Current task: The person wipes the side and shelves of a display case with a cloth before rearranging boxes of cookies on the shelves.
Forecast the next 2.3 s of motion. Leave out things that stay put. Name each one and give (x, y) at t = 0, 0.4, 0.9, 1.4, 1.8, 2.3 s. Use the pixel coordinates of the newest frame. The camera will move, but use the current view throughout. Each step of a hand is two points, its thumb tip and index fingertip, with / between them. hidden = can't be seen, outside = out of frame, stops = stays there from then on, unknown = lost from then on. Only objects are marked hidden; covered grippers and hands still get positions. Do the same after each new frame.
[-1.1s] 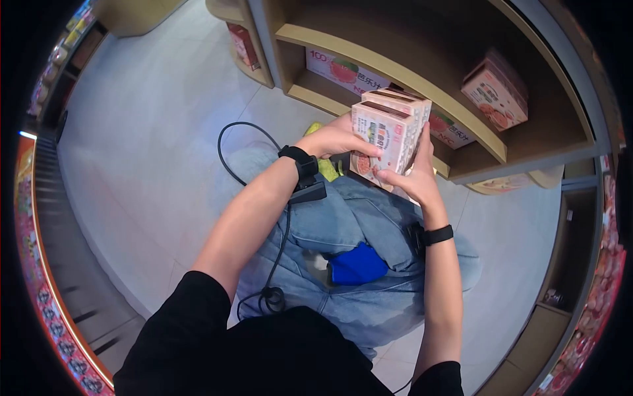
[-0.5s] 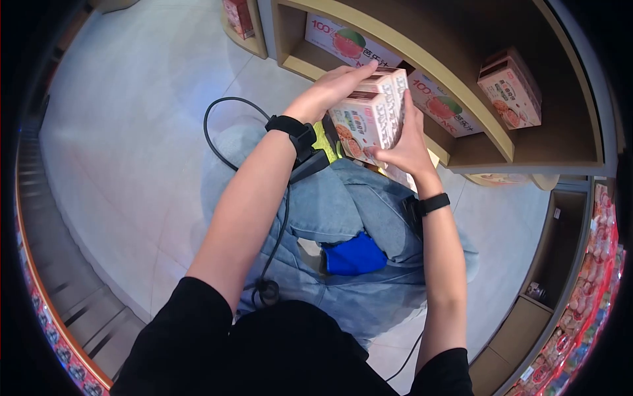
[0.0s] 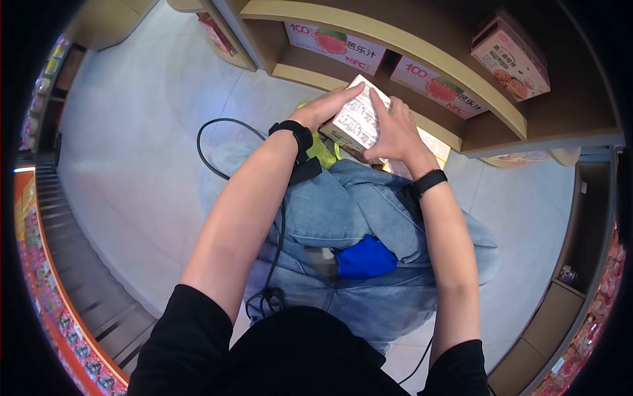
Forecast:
left hand: (365, 85)/(366, 98) (355, 97)/(357, 106) (358, 110)/(348, 92) (395, 168)/(405, 123) (385, 182)/(405, 119) (366, 174)/(405, 118)
right hand: (370, 152)/(374, 91) (374, 151)/(396, 92) (406, 167)/(444, 139) (401, 181)/(428, 127) (403, 188)/(422, 124) (407, 189)/(417, 127)

